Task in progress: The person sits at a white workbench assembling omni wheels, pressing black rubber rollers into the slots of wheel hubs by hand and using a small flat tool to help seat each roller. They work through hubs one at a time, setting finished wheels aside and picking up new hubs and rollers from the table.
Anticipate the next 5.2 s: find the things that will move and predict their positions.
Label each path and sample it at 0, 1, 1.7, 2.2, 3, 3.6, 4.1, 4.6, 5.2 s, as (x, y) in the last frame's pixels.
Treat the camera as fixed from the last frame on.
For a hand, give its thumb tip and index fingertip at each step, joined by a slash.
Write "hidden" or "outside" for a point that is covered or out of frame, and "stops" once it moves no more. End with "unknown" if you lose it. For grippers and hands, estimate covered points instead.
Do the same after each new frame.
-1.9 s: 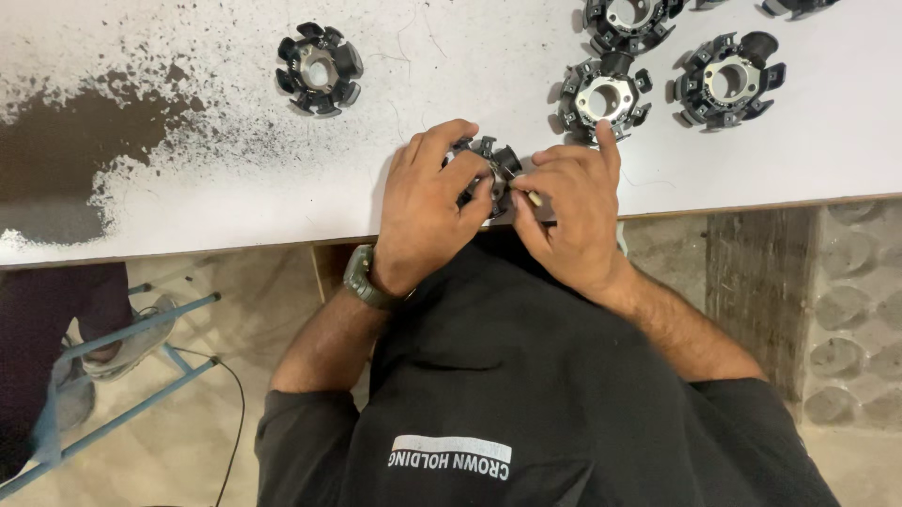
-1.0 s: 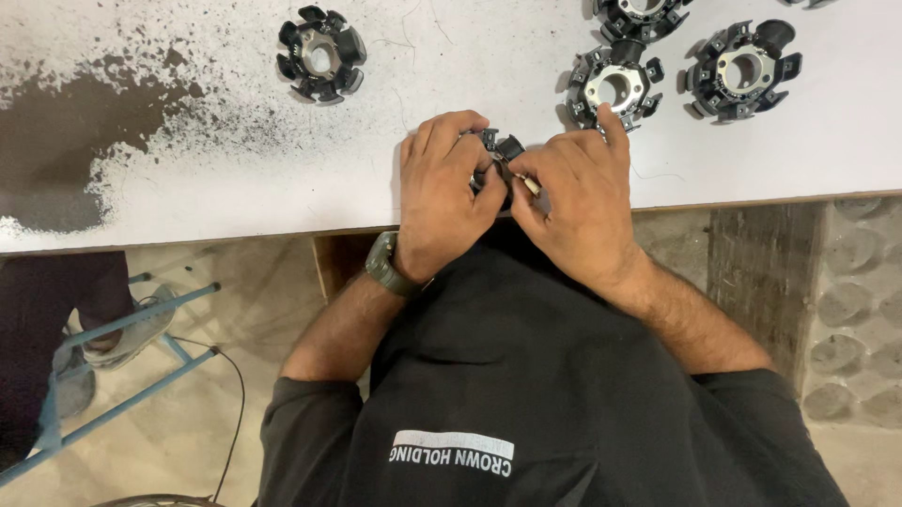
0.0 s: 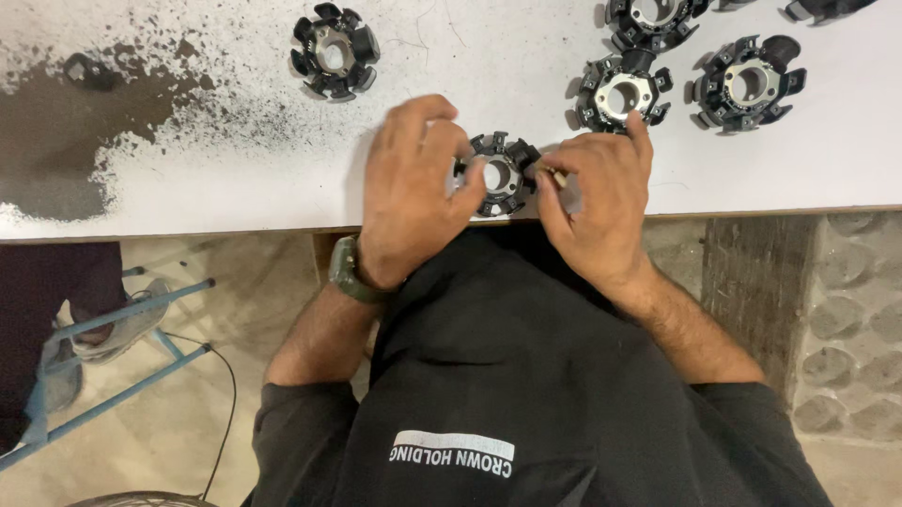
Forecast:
black wheel hub with metal centre: (496, 175) (502, 176) (504, 177) (500, 178) (585, 127) (655, 82) stops
black wheel hub with metal centre: (334, 52) (334, 52) (334, 52) (334, 52) (334, 52) (502, 171) (506, 183) (508, 176) (501, 175)
small flat blade with taped handle: (555, 177) (543, 171) (535, 188) (530, 193) (614, 129) (592, 159) (558, 176) (555, 181) (542, 193)
left hand: (474, 164)/(455, 150) (489, 171)/(494, 152) (475, 177)/(475, 163) (474, 179)/(476, 161) (357, 59)/outside (544, 193)/(482, 139) (483, 202)/(474, 190) (510, 185)/(513, 157) (497, 184)/(495, 167)
right hand: (543, 174)/(549, 161) (531, 171)/(531, 158) (524, 187)/(522, 175) (514, 183)/(517, 175) (604, 128)/(610, 121) (595, 171)/(612, 160) (543, 174)/(550, 164) (545, 180)/(552, 162) (529, 188)/(534, 174)

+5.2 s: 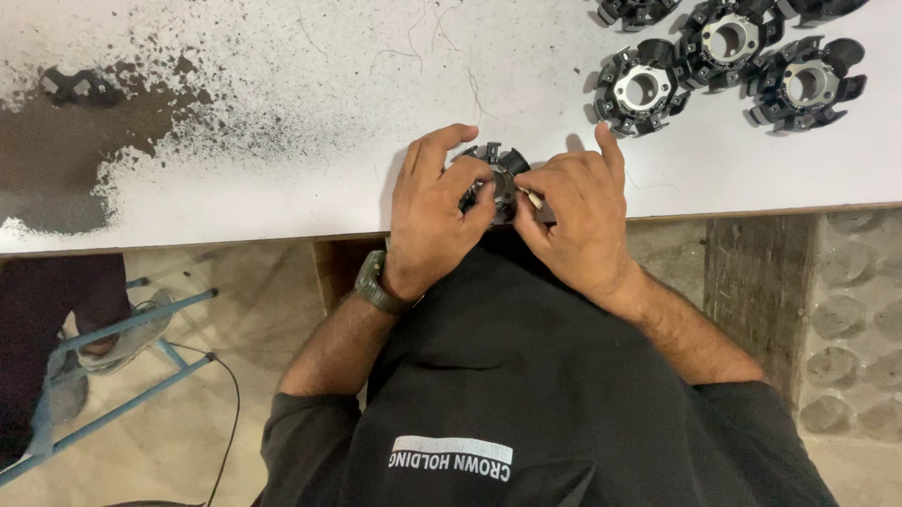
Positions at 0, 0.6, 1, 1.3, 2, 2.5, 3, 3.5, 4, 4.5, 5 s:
black wheel hub with metal centre: (492, 182) (497, 179) (497, 180) (487, 182) (492, 189) (494, 190) (494, 191) (492, 191) (492, 191) (500, 183) (585, 73)
small flat blade with taped handle: (533, 199) (534, 194) (532, 197) (544, 192) (536, 178) (529, 180) (523, 200) (520, 206) (519, 206) (550, 179) (550, 164)
left hand: (488, 190)/(486, 174) (492, 182)/(484, 178) (492, 182)/(485, 176) (461, 167)/(447, 159) (477, 179)/(477, 158) (480, 183)/(483, 169) (473, 183)/(473, 172) (469, 195)/(469, 185) (469, 195)/(467, 185) (480, 180)/(452, 138) (625, 147)/(624, 23)
right hand: (521, 194)/(524, 180) (524, 192)/(527, 183) (522, 192)/(517, 181) (530, 187)/(534, 177) (522, 179)/(525, 169) (518, 182)/(519, 170) (509, 202)/(510, 186) (503, 202)/(506, 191) (500, 198)/(503, 191) (537, 181)/(546, 174) (721, 120)/(781, 91)

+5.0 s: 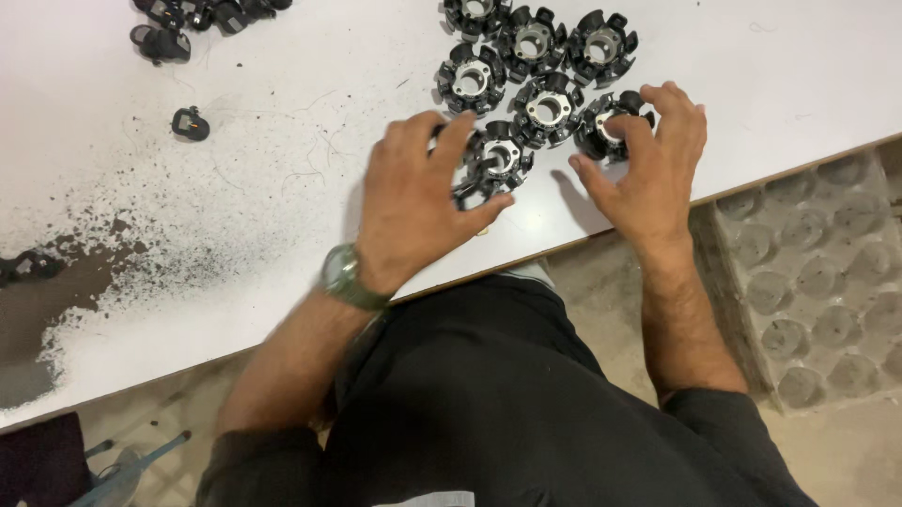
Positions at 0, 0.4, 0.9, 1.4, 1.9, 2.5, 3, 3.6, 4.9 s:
black wheel hub with metal centre: (498, 155) (486, 142) (473, 89) (539, 183) hidden hidden hidden hidden hidden
black wheel hub with metal centre: (451, 159) (475, 128) (466, 74) (536, 172) hidden hidden hidden hidden hidden
black wheel hub with metal centre: (547, 108) (547, 108) (581, 103) (654, 90) hidden hidden hidden hidden hidden
black wheel hub with metal centre: (616, 127) (607, 89) (593, 93) (672, 81) hidden hidden hidden hidden hidden
black wheel hub with metal centre: (471, 80) (471, 80) (471, 69) (543, 179) hidden hidden hidden hidden hidden
black wheel hub with metal centre: (530, 42) (530, 42) (530, 42) (530, 42) (530, 42) (538, 29) (506, 55) (662, 60) hidden
black wheel hub with metal centre: (599, 48) (599, 48) (599, 48) (645, 93) hidden hidden hidden hidden hidden
black wheel hub with metal centre: (476, 11) (476, 11) (476, 11) (476, 11) (503, 14) (534, 17) (504, 43) (665, 49) hidden
left hand: (504, 205)/(466, 119) (507, 174)/(487, 82) (492, 115)/(472, 25) (538, 213)/(570, 137) (541, 2)/outside (544, 79)/(533, 21) (513, 95)/(505, 49) (649, 108)/(661, 52) (274, 216)/(264, 198)
right hand: (578, 165)/(608, 135) (563, 139)/(599, 106) (552, 127)/(586, 107) (621, 124)/(664, 94) (787, 0)/outside outside outside (628, 128)/(746, 47) (632, 90)/(658, 46)

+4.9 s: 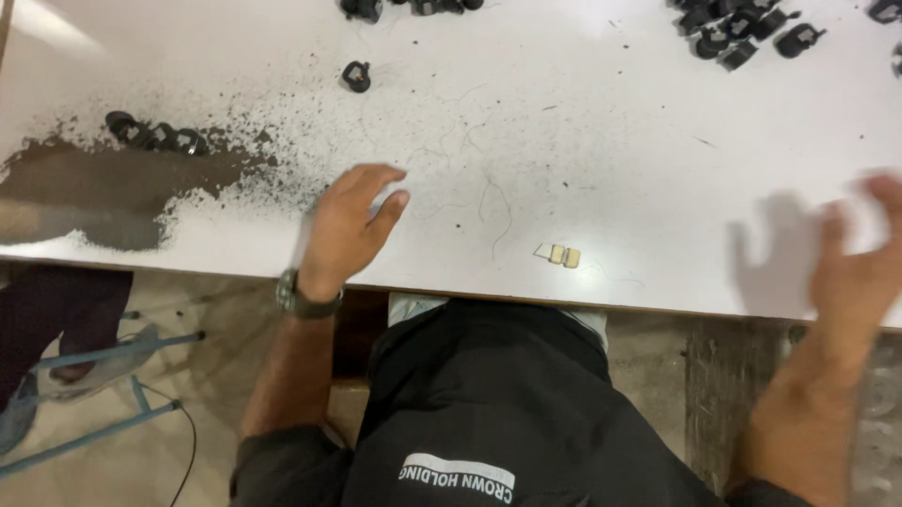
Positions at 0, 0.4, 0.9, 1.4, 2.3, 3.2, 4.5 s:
small flat blade with taped handle: (558, 255) (579, 246) (668, 214) (632, 233) (587, 259) (540, 265) (530, 316)
small black roller with metal insert: (190, 142) (190, 142) (190, 142) (360, 144) (469, 230) (514, 281) (514, 281)
small black roller with metal insert: (355, 77) (355, 77) (355, 77) (379, 85) (516, 181) stops
left hand: (403, 195)/(400, 176) (518, 171)/(511, 113) (136, 121)/(91, 92) (421, 93)/(414, 50) (474, 245)/(472, 214) (501, 302)/(502, 291) (500, 296)/(501, 297)
right hand: (786, 208)/(831, 176) (587, 262)/(598, 243) (666, 228)/(687, 230) (629, 243)/(646, 243) (593, 272)/(607, 257) (515, 298)/(533, 278) (516, 304)/(521, 300)

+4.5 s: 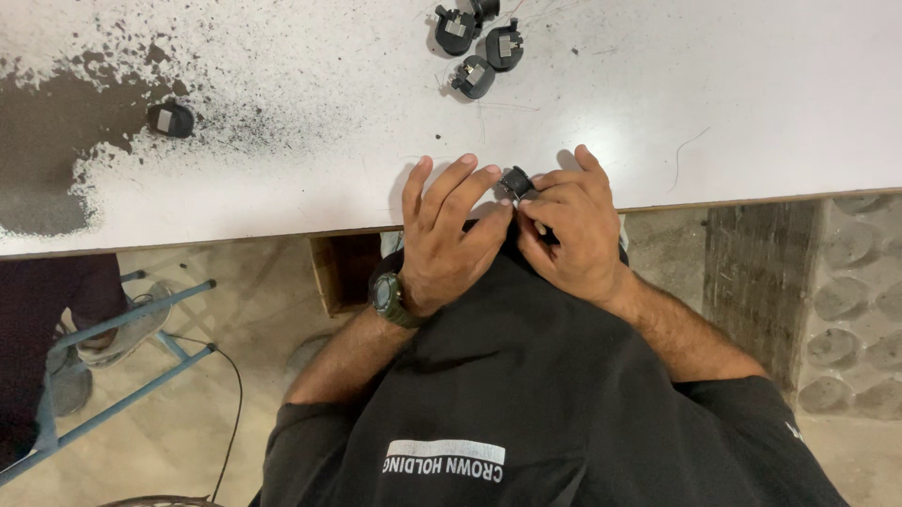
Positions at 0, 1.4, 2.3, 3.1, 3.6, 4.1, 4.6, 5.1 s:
small flat blade with taped handle: (540, 225) (542, 227) hidden (534, 157) (534, 157) (534, 160) (542, 227) (553, 220)
left hand: (501, 207)/(502, 210) (489, 201)/(485, 204) (489, 202)/(489, 189) (490, 201)/(495, 189) (483, 203)/(490, 192) (478, 193)/(473, 189) (502, 203)/(493, 199) (513, 199)/(502, 192)
right hand: (521, 213)/(527, 209) (526, 216)/(531, 213) (522, 205)/(518, 206) (512, 205)/(526, 175) (509, 206)/(523, 174) (511, 207)/(523, 176) (529, 221)/(541, 213) (541, 201)/(544, 198)

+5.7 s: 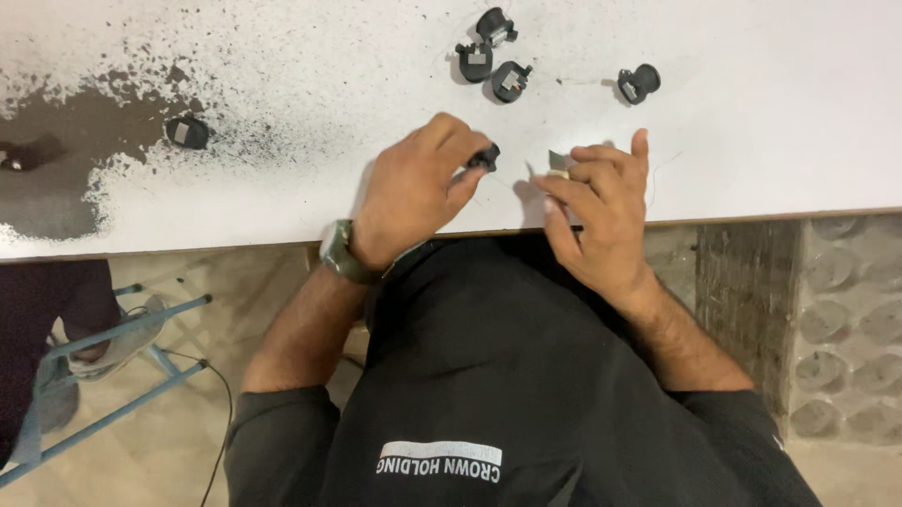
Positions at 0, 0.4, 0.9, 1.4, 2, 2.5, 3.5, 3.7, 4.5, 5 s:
small flat blade with taped handle: (560, 166) (535, 170) (535, 234) (530, 239) (528, 238) (526, 238) (531, 183) (522, 187) (538, 180) (540, 175)
small black roller with metal insert: (482, 156) (508, 193) (506, 197) (507, 198) (503, 196) (502, 196) (507, 209) (508, 213) (515, 207) (518, 205)
left hand: (481, 171)/(485, 147) (486, 215)/(489, 202) (493, 216)/(491, 208) (498, 219)/(499, 217) (490, 214)/(490, 210) (485, 210)/(487, 202) (476, 224)/(476, 220) (487, 221)/(492, 215) (427, 226)/(420, 209) (451, 228)/(437, 212)
right hand: (550, 203)/(542, 181) (504, 212)/(521, 181) (524, 227)/(526, 220) (516, 228)/(520, 223) (514, 236)/(517, 238) (515, 223)/(512, 224) (505, 226)/(518, 198) (504, 233)/(511, 204) (516, 226)/(527, 199) (518, 224)/(532, 194)

